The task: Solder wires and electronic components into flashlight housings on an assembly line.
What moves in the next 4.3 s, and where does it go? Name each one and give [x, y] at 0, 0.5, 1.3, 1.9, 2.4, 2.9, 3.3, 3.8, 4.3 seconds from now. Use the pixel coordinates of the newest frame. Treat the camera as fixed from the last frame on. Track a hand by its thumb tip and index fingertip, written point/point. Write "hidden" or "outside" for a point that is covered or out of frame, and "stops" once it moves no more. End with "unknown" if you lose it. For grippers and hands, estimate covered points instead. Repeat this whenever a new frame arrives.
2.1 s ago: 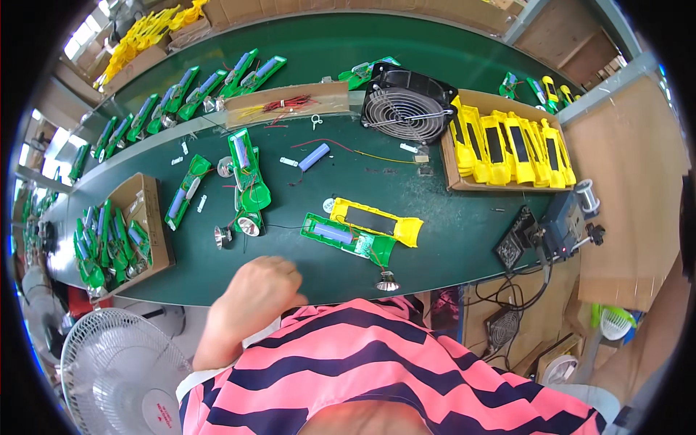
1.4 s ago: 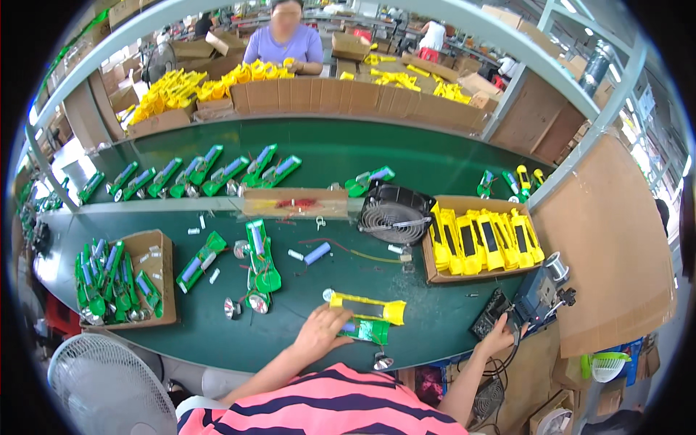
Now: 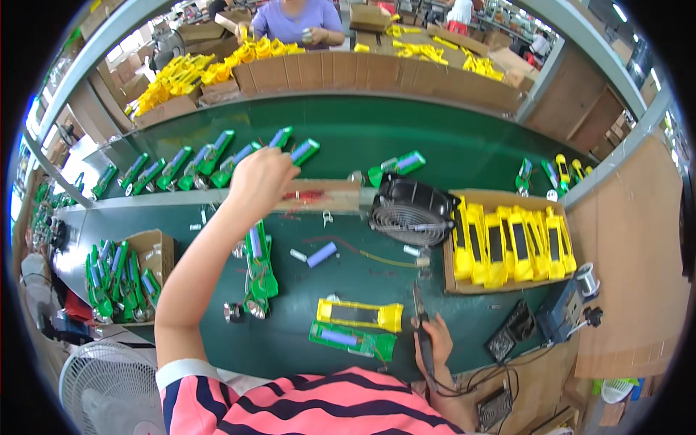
soldering iron: [423, 337] [427, 337] [429, 330] [430, 332] [432, 331] [415, 331] [409, 322] [409, 320] [402, 334]
pair of green flashlight housings: [274, 145] [283, 150] [231, 147] [132, 207] [138, 259] [148, 280] stops
left hand: [293, 171]/[284, 172] [293, 153]/[285, 142] [230, 149]/[225, 140] [130, 225]/[135, 207] [160, 262]/[132, 250] [331, 370]/[336, 353] [357, 336]/[355, 333] [369, 334]/[371, 327] [365, 350]/[378, 339]
right hand: [419, 331]/[426, 324] [416, 332]/[420, 321] [419, 334]/[424, 325] [420, 330]/[429, 319] [422, 330]/[430, 319] [404, 332]/[415, 319] [395, 333]/[411, 309] [395, 332]/[411, 308] [391, 347]/[405, 325]

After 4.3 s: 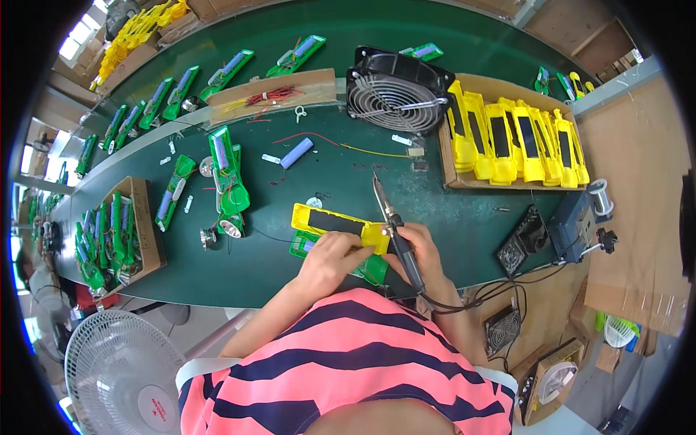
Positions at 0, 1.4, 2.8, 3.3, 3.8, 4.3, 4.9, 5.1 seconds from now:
soldering iron: [398, 239] [433, 247] [384, 251] [385, 247] [415, 275] [431, 276] [431, 276] [439, 277]
yellow flashlight housing with solar panel: [340, 226] hidden [344, 228] [346, 222] [349, 209] stops
green flashlight housing with battery: [339, 258] [330, 256] [330, 256] [341, 255] [344, 239] stops
right hand: [387, 255]/[401, 228] [415, 244]/[417, 236] [360, 285]/[381, 236] [367, 281]/[380, 231] [397, 275]/[400, 266] [417, 270]/[423, 258] [410, 271]/[416, 259] [422, 271]/[428, 261]

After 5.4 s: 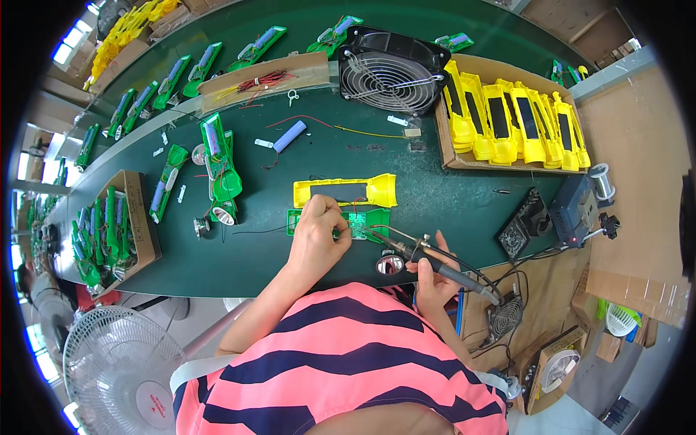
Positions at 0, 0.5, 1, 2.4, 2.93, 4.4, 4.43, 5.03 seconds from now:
soldering iron: [437, 265] [437, 264] [435, 260] [432, 248] [448, 250] [455, 252] [457, 252] [498, 265]
yellow flashlight housing with solar panel: [345, 192] [345, 192] [345, 192] [345, 192] [345, 192] [345, 192] [345, 192] [339, 214]
left hand: [340, 231]/[339, 228] [342, 234]/[337, 225] [313, 241]/[323, 219] [341, 240]/[347, 235] [342, 238]/[347, 233] [342, 236]/[348, 234] [341, 235]/[347, 232] [304, 234]/[297, 218]
right hand: [418, 260]/[423, 250] [421, 260]/[425, 251] [419, 257]/[423, 244] [417, 244]/[418, 235] [434, 245]/[436, 233] [437, 247]/[442, 235] [441, 247]/[447, 235] [491, 256]/[496, 249]

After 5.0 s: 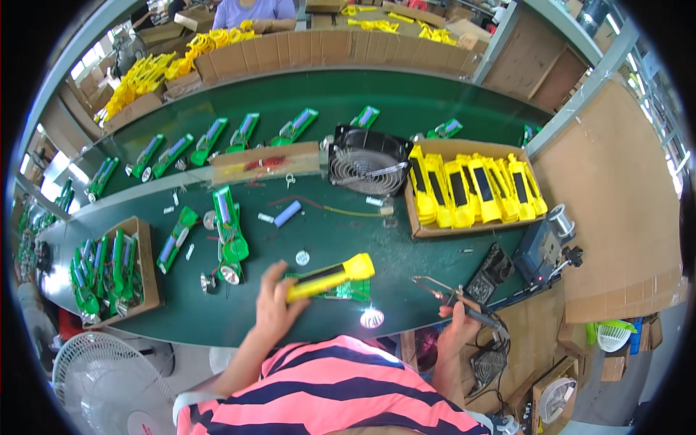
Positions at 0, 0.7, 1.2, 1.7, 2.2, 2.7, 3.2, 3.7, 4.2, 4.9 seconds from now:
soldering iron: [465, 309] [471, 289] [481, 275] [437, 203] [439, 197] [434, 300] [383, 310] [380, 295] [378, 294] [395, 303]
yellow flashlight housing with solar panel: [328, 277] [289, 86] [305, 105] stops
green flashlight housing with battery: [335, 289] [295, 94] [314, 108] stops
green flashlight housing with battery: [295, 126] [295, 126] [306, 123] [263, 137] [308, 312] [313, 311] [309, 304] stops
yellow flashlight housing with solar panel: hidden hidden hidden [421, 177] [422, 176] [376, 259] [339, 296] stops
left hand: [299, 294]/[294, 280] [286, 110]/[272, 100] [316, 122]/[312, 108] [252, 127]/[240, 115] [285, 315]/[265, 300] [331, 319]/[334, 314] [305, 292]/[308, 293] stops
right hand: [458, 303]/[462, 296] [465, 283]/[467, 279] [472, 274]/[478, 265] [420, 207]/[439, 180] [430, 200]/[438, 173] [410, 299]/[412, 287] [376, 318]/[377, 300] [369, 293]/[367, 290] [365, 294]/[362, 290] [378, 313]/[387, 292]

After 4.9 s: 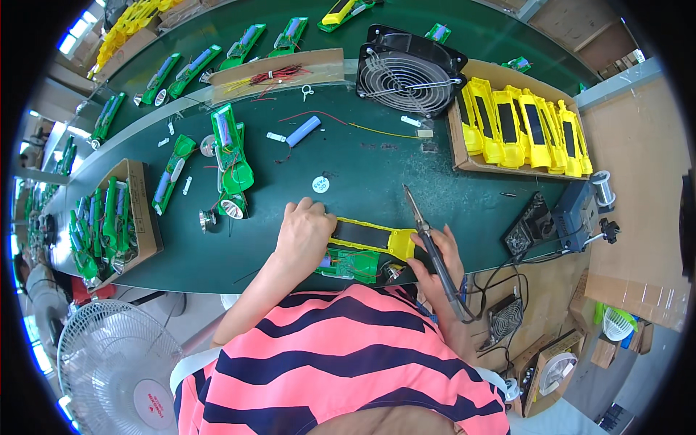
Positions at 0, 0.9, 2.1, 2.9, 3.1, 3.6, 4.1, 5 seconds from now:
soldering iron: [431, 248] [427, 245] [430, 225] [387, 244] [383, 244] [403, 225] [430, 264] [427, 263]
green flashlight housing with battery: [336, 263] [336, 263] [336, 263] [336, 263] [336, 263] [338, 227] stops
yellow flashlight housing with solar panel: [365, 236] [365, 236] [338, 223] [339, 221] [339, 221] [351, 197] stops
left hand: [323, 231]/[325, 233] [359, 264]/[370, 248] [344, 228]/[345, 228] [344, 228]/[344, 228] [347, 230]/[344, 226] [350, 238]/[352, 232] [340, 238]/[340, 233] [340, 235]/[339, 233]
right hand: [409, 258]/[423, 234] [406, 262]/[415, 232] [410, 229]/[410, 219] [368, 275]/[383, 229] [365, 273]/[377, 227] [381, 246]/[387, 201] [420, 263]/[424, 249] [413, 259]/[417, 249]

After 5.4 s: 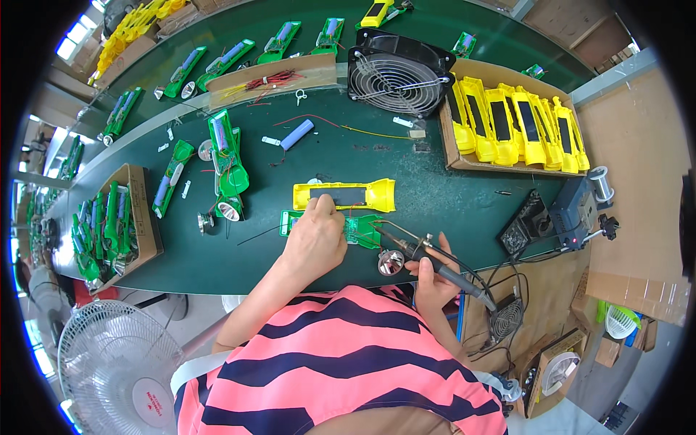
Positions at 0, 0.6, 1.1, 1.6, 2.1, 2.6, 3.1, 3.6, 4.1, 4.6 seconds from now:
soldering iron: [435, 264] [427, 266] [435, 264] [421, 257] [420, 255] [427, 259] [427, 258] [445, 259] [472, 260] [530, 239]
green flashlight housing with battery: [331, 227] [331, 227] [331, 227] [331, 227] [331, 227] [331, 227] [331, 227] [331, 227] [331, 227] [330, 179]
yellow flashlight housing with solar panel: [344, 196] [344, 196] [344, 196] [344, 196] [344, 196] [344, 196] [344, 196] [344, 196] [340, 191] [325, 154]
left hand: [333, 234]/[333, 232] [278, 232]/[275, 224] [327, 248]/[337, 237] [329, 250]/[338, 239] [329, 249]/[339, 238] [329, 248]/[339, 238] [330, 247]/[339, 237] [333, 246]/[340, 237] [293, 186]/[303, 171] [282, 197]/[265, 166]
right hand: [419, 260]/[426, 246] [409, 262]/[412, 253] [418, 260]/[421, 251] [406, 254]/[410, 246] [407, 254]/[409, 244] [414, 256]/[417, 246] [403, 259]/[411, 247] [426, 255]/[432, 243] [463, 256]/[473, 240] [518, 225]/[527, 214]

